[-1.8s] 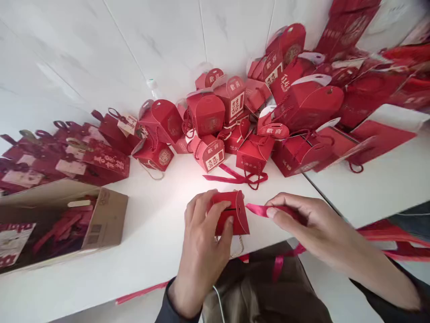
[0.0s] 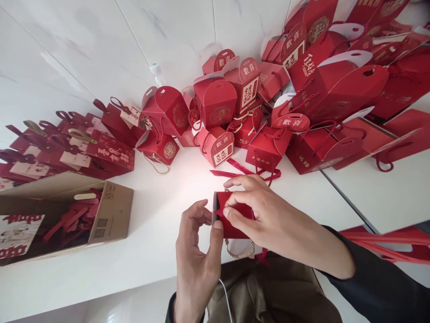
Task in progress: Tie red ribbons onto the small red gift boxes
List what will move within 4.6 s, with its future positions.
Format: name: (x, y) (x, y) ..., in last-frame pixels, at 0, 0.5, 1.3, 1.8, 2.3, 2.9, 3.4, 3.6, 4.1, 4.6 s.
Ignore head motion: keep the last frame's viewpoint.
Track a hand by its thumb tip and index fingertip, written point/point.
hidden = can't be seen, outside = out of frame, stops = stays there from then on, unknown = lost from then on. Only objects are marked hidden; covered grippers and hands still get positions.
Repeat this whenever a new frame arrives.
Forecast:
small red gift box with gold chain handles: (234, 215) (234, 216) (240, 213) (244, 213) (245, 213) (259, 220) (258, 220) (254, 220) (255, 213) (259, 216)
red satin ribbon: (223, 213) (215, 214) (219, 211) (244, 211) (245, 210) (252, 199) (254, 199) (250, 198) (253, 193) (256, 190)
left hand: (215, 219)/(206, 205) (207, 210)/(210, 218) (190, 232)/(185, 226) (225, 208)/(223, 191) (206, 205)/(208, 203) (243, 203)/(232, 190) (240, 202)/(224, 193) (222, 205)/(203, 199) (244, 204)/(242, 198) (252, 202)/(254, 197)
right hand: (225, 207)/(226, 214) (223, 215)/(220, 206) (247, 222)/(237, 194) (267, 209)/(269, 218) (273, 213)/(275, 222) (264, 200)/(263, 192) (274, 208)/(270, 194) (273, 204)/(273, 218) (264, 204)/(265, 205) (265, 192)/(265, 198)

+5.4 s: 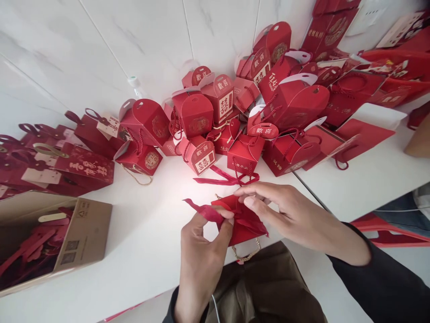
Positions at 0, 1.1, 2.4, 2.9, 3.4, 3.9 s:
red satin ribbon: (219, 212) (217, 213) (217, 208) (224, 205) (229, 207) (233, 211)
left hand: (232, 215)/(233, 216) (224, 212)/(226, 209) (223, 214)/(230, 210) (227, 212)/(231, 214) (224, 212)/(231, 209) (222, 219)/(228, 208)
right hand: (243, 201)/(231, 199) (229, 209)/(235, 209) (234, 212)/(237, 213) (234, 204)/(232, 208) (231, 198)/(234, 202) (254, 206)/(272, 213)

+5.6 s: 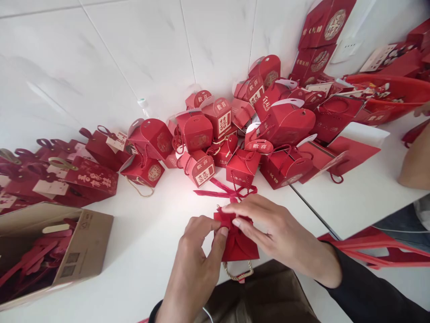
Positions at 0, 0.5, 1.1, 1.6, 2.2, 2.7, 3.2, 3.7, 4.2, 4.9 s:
small red gift box with gold chain handles: (237, 240) (236, 237) (237, 239) (243, 242) (242, 242) (242, 245) (243, 246) (242, 247) stops
red satin ribbon: (228, 221) (234, 219) (231, 214) (238, 216) (235, 221) (234, 224) (238, 219) (239, 223) stops
left hand: (225, 226)/(229, 236) (224, 224)/(224, 235) (227, 220)/(230, 213) (236, 218)/(240, 231) (229, 215)/(237, 217) (231, 215)/(239, 227) (233, 218)/(241, 226) (232, 218)/(242, 227) (231, 218)/(240, 221) (229, 216)/(239, 224)
right hand: (238, 219)/(227, 218) (244, 220)/(238, 194) (252, 220)/(240, 222) (243, 214)/(228, 212) (243, 217)/(237, 220) (241, 218)/(233, 222) (242, 213)/(237, 212) (240, 231)/(227, 213) (237, 228)/(225, 216) (236, 228)/(228, 217)

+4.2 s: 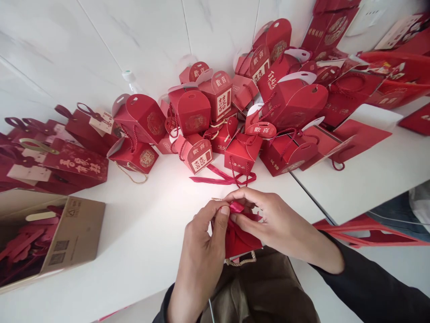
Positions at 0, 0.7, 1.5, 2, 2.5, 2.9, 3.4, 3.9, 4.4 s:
red satin ribbon: (237, 209) (236, 210) (236, 209) (232, 208) (229, 218) (229, 217) (232, 218) (229, 221) (227, 221)
left hand: (228, 206)/(238, 208) (227, 203)/(237, 212) (227, 204)/(236, 209) (227, 204)/(236, 214) (225, 202)/(233, 208) (231, 212)/(234, 209) (233, 221)/(233, 210) (230, 222)/(229, 206) (221, 225)/(228, 211)
right hand: (234, 216)/(222, 203) (234, 216)/(225, 204) (234, 221)/(222, 204) (233, 209)/(230, 207) (239, 221)/(233, 226) (241, 225)/(236, 230) (241, 212)/(232, 203) (236, 219)/(223, 212) (233, 227)/(236, 231)

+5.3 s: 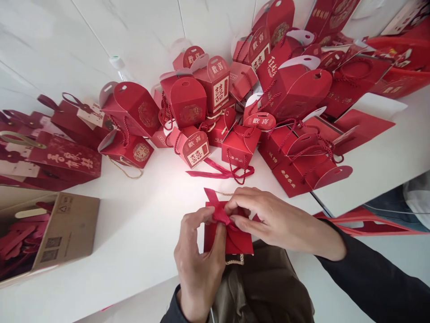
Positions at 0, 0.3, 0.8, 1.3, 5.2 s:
small red gift box with gold chain handles: (230, 230) (230, 230) (230, 229) (229, 230) outside
red satin ribbon: (222, 214) (224, 214) (229, 221) (231, 225) outside
left hand: (215, 222)/(213, 211) (215, 224)/(215, 210) (208, 235)/(212, 220) (216, 238)/(212, 232) unknown
right hand: (233, 217)/(226, 221) (233, 216)/(233, 220) (245, 203)/(247, 209) (251, 202)/(250, 204) (131, 227)/(117, 203)

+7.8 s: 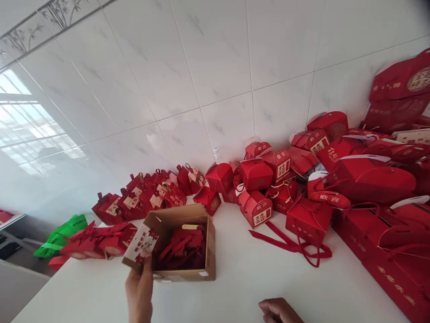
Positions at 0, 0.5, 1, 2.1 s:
open cardboard box of ribbons: (176, 245) (174, 236) stops
small red gift box with gold emblem and rope handle: (207, 200) (207, 200) (211, 196) (225, 193)
left hand: (147, 253)/(145, 253) (225, 208)/(211, 207) (225, 199)/(215, 197) (252, 241)/(250, 230)

